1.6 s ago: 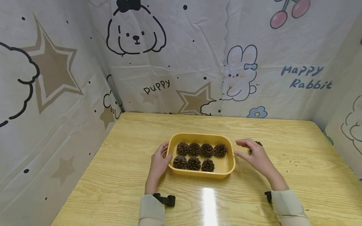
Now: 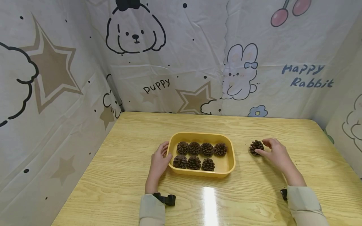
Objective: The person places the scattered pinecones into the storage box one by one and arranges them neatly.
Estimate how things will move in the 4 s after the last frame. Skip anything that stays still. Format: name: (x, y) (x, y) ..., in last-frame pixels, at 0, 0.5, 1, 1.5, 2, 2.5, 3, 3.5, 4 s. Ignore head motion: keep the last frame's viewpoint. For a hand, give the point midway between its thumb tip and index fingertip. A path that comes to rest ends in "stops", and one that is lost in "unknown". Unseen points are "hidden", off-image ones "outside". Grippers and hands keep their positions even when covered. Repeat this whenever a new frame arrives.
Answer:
brown pinecone: (256, 148) (256, 147) (256, 147) (255, 146) (252, 148) (246, 150) (237, 151) (227, 154) (224, 160)
right hand: (256, 144) (255, 146) (255, 145) (256, 144) (254, 146) (248, 148) (239, 150) (229, 153) (224, 158)

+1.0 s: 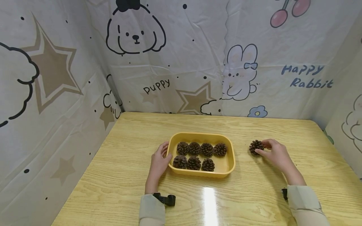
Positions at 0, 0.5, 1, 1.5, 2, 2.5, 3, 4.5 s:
brown pinecone: (256, 147) (255, 146) (252, 148) (246, 150) (237, 151) (227, 155) (223, 160) hidden
right hand: (255, 145) (255, 144) (254, 146) (248, 148) (239, 150) (229, 153) (224, 158) unknown

